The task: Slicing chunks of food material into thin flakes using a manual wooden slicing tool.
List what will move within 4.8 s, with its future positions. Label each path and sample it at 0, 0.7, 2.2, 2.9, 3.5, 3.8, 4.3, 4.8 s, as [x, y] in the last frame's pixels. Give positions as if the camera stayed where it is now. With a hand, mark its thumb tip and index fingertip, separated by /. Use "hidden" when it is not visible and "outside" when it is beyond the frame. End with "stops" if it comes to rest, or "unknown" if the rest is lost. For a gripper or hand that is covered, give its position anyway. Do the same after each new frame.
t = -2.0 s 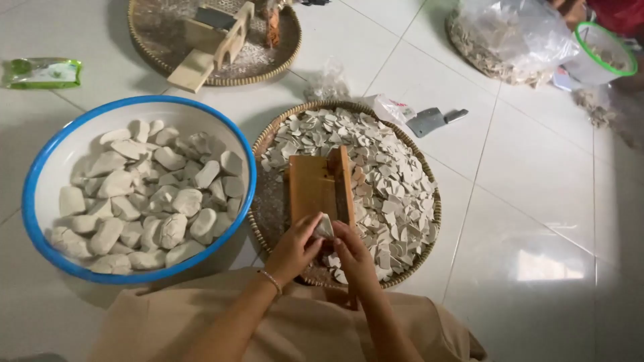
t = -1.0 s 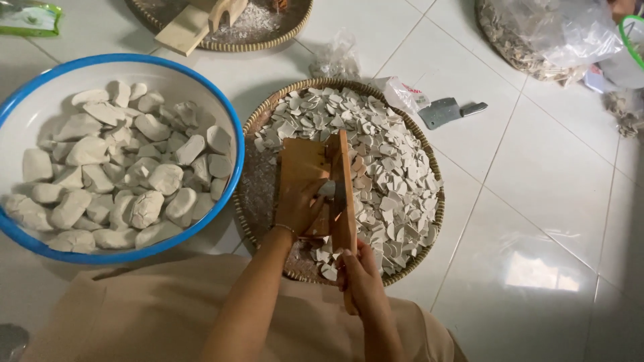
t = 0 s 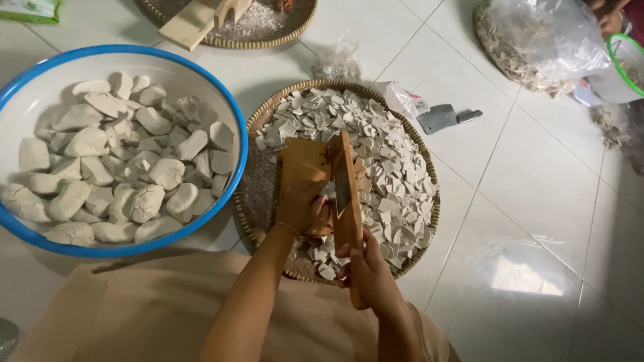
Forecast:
right hand: [356, 247]/[351, 228] [341, 260]/[343, 245] [354, 248]/[353, 255] [344, 254]/[346, 256] [337, 261]/[337, 256] [334, 264]/[343, 247] [331, 262]/[338, 256] [351, 244]/[354, 249]

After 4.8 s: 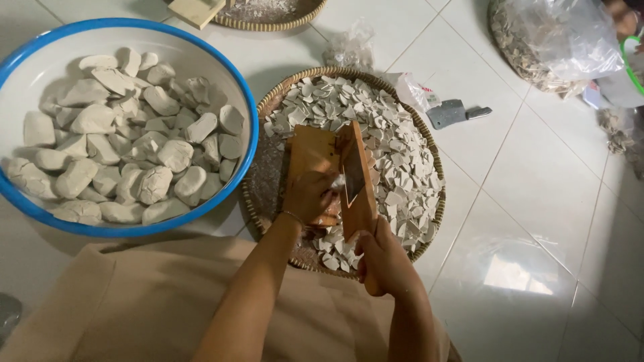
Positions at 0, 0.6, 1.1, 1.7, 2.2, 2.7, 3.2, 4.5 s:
left hand: [333, 192]/[340, 175] [330, 192]/[338, 175] [327, 187]/[337, 178] [325, 184]/[327, 185] [335, 194]/[340, 179] [334, 191]/[336, 179] [329, 188]/[329, 177] [335, 192]/[336, 185]
right hand: [364, 235]/[367, 240] [353, 246]/[353, 249] [343, 254]/[347, 248] [341, 251]/[347, 245] [360, 235]/[365, 240] [361, 235]/[361, 229] [353, 188]/[357, 172] [370, 206]/[390, 177]

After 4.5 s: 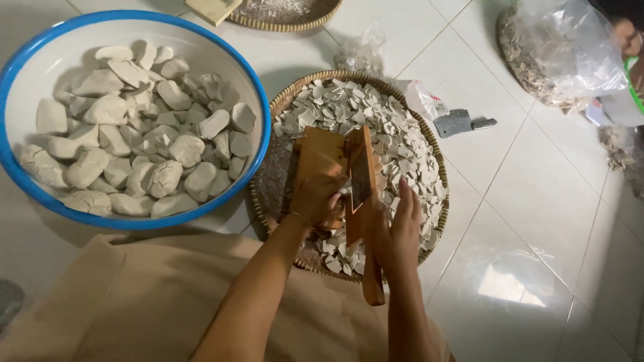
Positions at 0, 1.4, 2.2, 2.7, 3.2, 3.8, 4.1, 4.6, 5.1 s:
right hand: [382, 208]/[403, 181] [364, 239]/[388, 229] [349, 210]/[387, 168] [343, 225]/[380, 187] [333, 224]/[375, 199] [381, 252]/[394, 234] [394, 228]/[406, 207] [370, 205]/[397, 173] [350, 222]/[378, 193]

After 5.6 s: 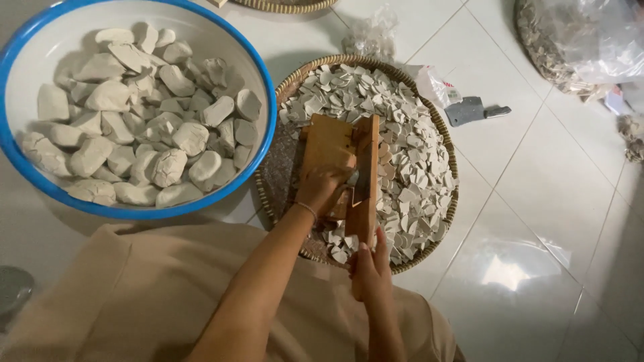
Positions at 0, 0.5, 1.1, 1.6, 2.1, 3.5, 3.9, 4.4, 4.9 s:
left hand: [343, 184]/[354, 173] [347, 185]/[353, 177] [350, 187]/[353, 176] [341, 188]/[355, 177] [346, 184]/[343, 188] [350, 187]/[354, 183] [350, 185]/[344, 187] [349, 187]/[351, 182] [347, 189]/[351, 183]
right hand: [364, 246]/[381, 228] [387, 225]/[400, 202] [367, 231]/[386, 209] [374, 225]/[381, 199] [357, 239]/[368, 213] [361, 235]/[373, 207] [346, 242]/[364, 215] [363, 241]/[376, 217] [365, 231]/[383, 205]

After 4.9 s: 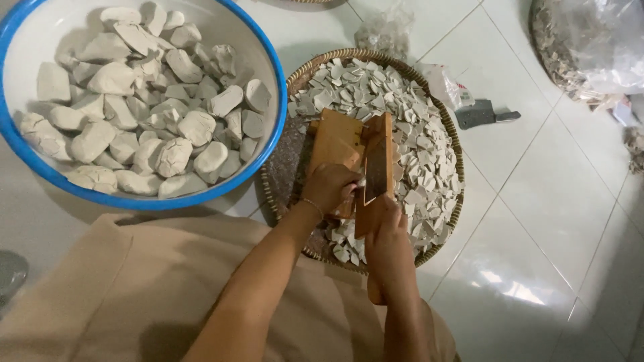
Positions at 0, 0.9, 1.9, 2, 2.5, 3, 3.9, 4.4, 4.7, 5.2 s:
left hand: [354, 187]/[360, 180] [356, 184]/[355, 180] [354, 185]/[359, 179] [353, 185]/[357, 179] [354, 185]/[354, 181] [355, 183]/[350, 179] [349, 183]/[357, 184] [349, 182]/[349, 185] [349, 178]/[344, 183] [354, 183]/[359, 183]
right hand: [375, 231]/[393, 205] [354, 240]/[369, 211] [367, 232]/[389, 199] [368, 236]/[389, 200] [352, 241]/[374, 206] [353, 236]/[379, 205] [355, 234]/[384, 204] [353, 239]/[376, 206] [362, 243]/[385, 208] [375, 231]/[392, 192]

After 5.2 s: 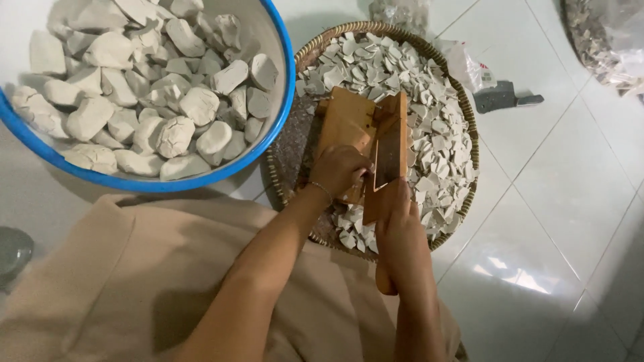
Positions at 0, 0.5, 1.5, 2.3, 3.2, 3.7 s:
pale gray food chunk: [370, 169] hidden hidden hidden hidden [380, 150]
left hand: [365, 169]/[370, 170] [362, 171]/[367, 173] [365, 173]/[365, 174] [367, 175]/[366, 166] [368, 171]/[364, 161] [379, 157]/[384, 140]
right hand: [387, 222]/[406, 182] [371, 228]/[390, 193] [372, 229]/[397, 191] [371, 232]/[392, 195] [366, 226]/[388, 196] [368, 224]/[392, 194]

